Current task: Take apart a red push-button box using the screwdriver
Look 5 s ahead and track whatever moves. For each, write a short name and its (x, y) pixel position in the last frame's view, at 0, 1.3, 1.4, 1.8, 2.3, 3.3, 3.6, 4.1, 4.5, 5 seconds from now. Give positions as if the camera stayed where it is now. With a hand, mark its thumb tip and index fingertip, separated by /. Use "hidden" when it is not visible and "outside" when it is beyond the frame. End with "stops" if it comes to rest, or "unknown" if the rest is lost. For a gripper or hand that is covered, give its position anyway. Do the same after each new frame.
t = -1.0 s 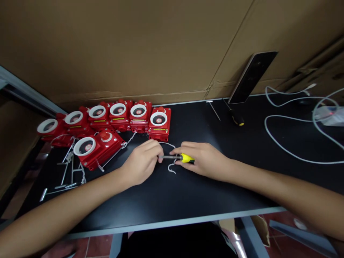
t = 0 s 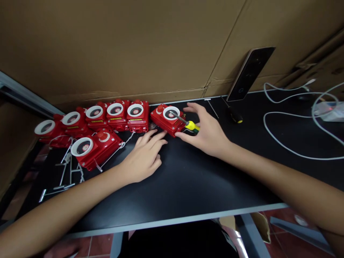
yellow and green screwdriver: (191, 126) (204, 119) (204, 122) (194, 137) (185, 145) (190, 155) (195, 152) (193, 157) stops
red push-button box with white horn: (168, 120) (182, 125) (182, 130) (159, 154) (140, 165) (139, 157) (137, 153) (140, 156) stops
white string: hidden hidden hidden (184, 143) (172, 154) (175, 150) stops
left hand: (155, 154)/(167, 146) (159, 159)/(168, 156) (159, 164)/(167, 165) (163, 169)/(166, 143) (143, 179)/(146, 155) (142, 169)/(140, 149) (140, 165)/(137, 142) (144, 170)/(141, 145) stops
right hand: (178, 133)/(184, 107) (195, 133)/(192, 115) (197, 139)/(190, 121) (188, 147)/(184, 137) (189, 150)/(180, 146) (193, 158)/(185, 152) (195, 155)/(192, 154) (194, 161)/(188, 160) stops

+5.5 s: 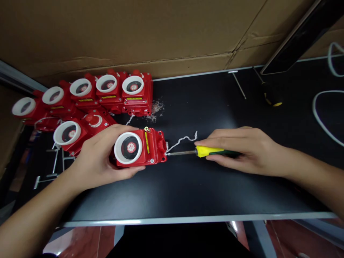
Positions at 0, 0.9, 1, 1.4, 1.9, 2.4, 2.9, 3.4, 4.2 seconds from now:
right hand: (209, 158)/(192, 150) (207, 155)/(202, 159) (205, 155)/(201, 157) (206, 157)/(202, 151) (211, 152)/(207, 149) (207, 156)/(203, 153) stops

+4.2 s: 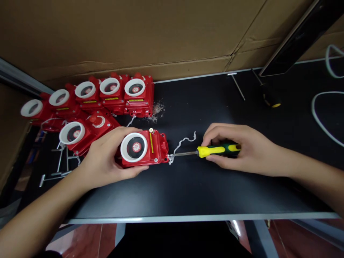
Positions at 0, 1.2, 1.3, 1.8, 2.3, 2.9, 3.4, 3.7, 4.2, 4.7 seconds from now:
yellow and green screwdriver: (205, 151) (204, 157) stops
right hand: (207, 157)/(204, 152) (206, 160)/(200, 159) (206, 160)/(201, 158) (205, 162)/(198, 157) (207, 162)/(196, 157) (206, 161)/(197, 153) (207, 160)/(197, 155) (206, 164)/(197, 155) (206, 160)/(202, 158) (204, 162)/(201, 158)

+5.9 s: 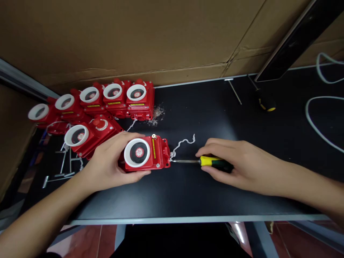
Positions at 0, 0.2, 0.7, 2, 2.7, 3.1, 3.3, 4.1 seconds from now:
yellow and green screwdriver: (206, 161) (207, 158) (207, 160) (206, 161) (225, 162) (206, 163) (202, 160) (219, 148)
red push-button box with white horn: (142, 153) (142, 153) (143, 154) (143, 153) (149, 155) (152, 163) (148, 160) (140, 150)
white string: (181, 142) (181, 142) (181, 142) (181, 142) (181, 142) (183, 145) (181, 145) (186, 147)
small silver screw: (173, 161) (172, 159) (172, 161) (173, 159) (178, 161) (182, 158) (184, 157) (193, 151)
left hand: (148, 168)/(146, 141) (148, 167)/(147, 140) (147, 169)/(145, 141) (148, 168)/(146, 141) (153, 170)/(149, 142) (158, 173)/(153, 147) (156, 171)/(149, 145) (149, 162)/(141, 133)
right hand: (203, 165)/(199, 161) (204, 163)/(202, 164) (204, 164)/(202, 165) (204, 165)/(200, 162) (197, 161)/(199, 164) (179, 166)/(184, 169) (176, 167)/(181, 165) (186, 157)/(195, 147)

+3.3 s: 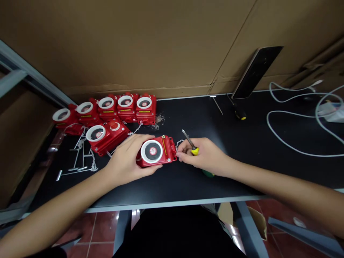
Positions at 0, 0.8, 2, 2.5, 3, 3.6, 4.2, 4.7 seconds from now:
yellow and green screwdriver: (195, 151) (206, 141) (193, 165) (201, 143) (238, 106) (208, 138) (216, 119) (203, 137)
red push-button box with white horn: (154, 152) (148, 145) stops
white string: (179, 143) (183, 143) (177, 171) (177, 159) (171, 158) (184, 138) (203, 102) (203, 101)
small silver screw: (182, 149) (189, 142) (178, 172) (201, 136) (217, 111) stops
left hand: (160, 162)/(155, 140) (153, 156)/(149, 132) (166, 174)/(175, 170) (155, 170)/(163, 169) (149, 163)/(157, 161) (142, 152)/(161, 144) (145, 151)/(146, 131) (150, 154)/(149, 131)
right hand: (176, 157)/(179, 157) (183, 147)/(190, 143) (173, 181)/(179, 171) (188, 149)/(188, 145) (221, 107)/(220, 109) (186, 141)/(185, 140) (206, 120)/(201, 114) (198, 138)/(186, 127)

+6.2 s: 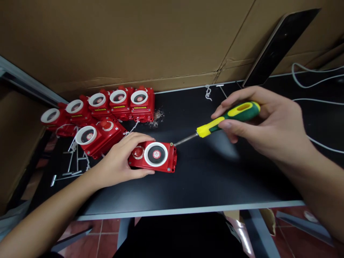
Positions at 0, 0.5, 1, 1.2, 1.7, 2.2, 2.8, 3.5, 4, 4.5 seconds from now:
yellow and green screwdriver: (211, 127) (214, 125) (212, 126) (211, 126) (199, 130) hidden (173, 115) hidden hidden (167, 88)
red push-button box with white horn: (153, 156) (154, 160) (154, 160) (154, 160) (154, 159) (152, 157) (150, 153) (150, 152) (150, 147) (150, 146)
left hand: (155, 170)/(153, 142) (155, 175)/(156, 146) (155, 175)/(156, 146) (154, 176)/(156, 146) (156, 175)/(156, 146) (154, 176)/(155, 142) (152, 168)/(150, 138) (153, 168)/(153, 138) (154, 161)/(151, 136) (153, 159)/(149, 134)
right hand: (212, 126)/(222, 109) (225, 116)/(231, 101) (218, 119)/(227, 102) (217, 121)/(226, 103) (201, 127)/(205, 112) unknown

